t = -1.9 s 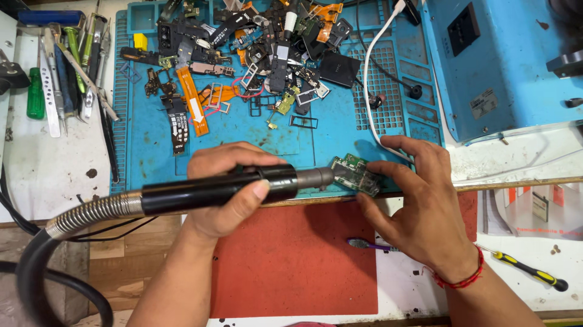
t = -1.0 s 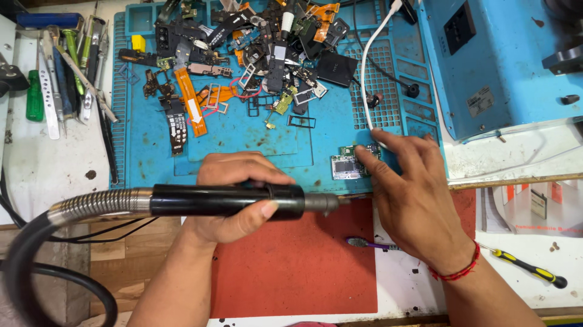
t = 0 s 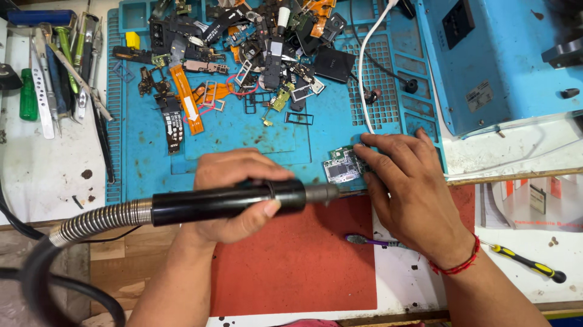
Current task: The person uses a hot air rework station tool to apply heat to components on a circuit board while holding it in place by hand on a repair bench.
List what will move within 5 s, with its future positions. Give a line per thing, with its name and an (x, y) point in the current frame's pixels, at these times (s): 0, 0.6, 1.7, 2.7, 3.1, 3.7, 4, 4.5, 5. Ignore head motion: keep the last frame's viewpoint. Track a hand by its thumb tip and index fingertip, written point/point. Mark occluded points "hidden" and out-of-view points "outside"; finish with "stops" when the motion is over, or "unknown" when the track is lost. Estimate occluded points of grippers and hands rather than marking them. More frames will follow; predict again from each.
black hot air gun handpiece: (237, 202) (232, 190) (225, 198) (225, 185) (224, 187) (235, 198) (234, 197) (238, 199) (243, 188)
left hand: (275, 199)/(280, 172) (276, 192)/(278, 166) (264, 184)/(267, 160) (267, 176)/(266, 153) (268, 180)/(269, 157) (272, 192)/(276, 163) (275, 197)/(278, 162) (277, 203)/(280, 165) (287, 194)/(285, 154)
right hand: (370, 176)/(357, 149) (364, 176)/(356, 149) (362, 175)/(357, 144) (363, 176)/(358, 144) (363, 176)/(358, 145) (363, 177)/(359, 142) (363, 178)/(360, 140) (359, 180)/(365, 131) (358, 179)/(363, 132)

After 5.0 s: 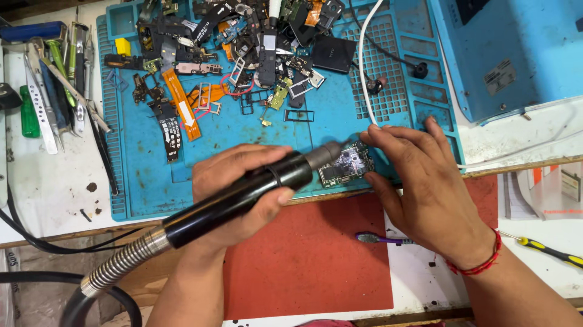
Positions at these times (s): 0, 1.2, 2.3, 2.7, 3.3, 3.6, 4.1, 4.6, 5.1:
black hot air gun handpiece: (246, 195) (218, 201) (214, 204) (214, 208) (216, 198) (225, 210) (225, 206) (228, 211) (225, 197)
left hand: (292, 200)/(287, 157) (259, 192)/(265, 167) (256, 193)/(262, 166) (254, 204)/(266, 176) (257, 191)/(263, 167) (262, 199)/(267, 172) (260, 194)/(265, 167) (268, 204)/(273, 171) (270, 192)/(271, 163)
right hand: (368, 177)/(371, 127) (371, 174)/(359, 135) (376, 167)/(356, 133) (362, 183)/(348, 138) (365, 178)/(362, 136) (369, 175)/(364, 137) (374, 172)/(362, 140) (375, 172)/(361, 139) (371, 170)/(371, 129)

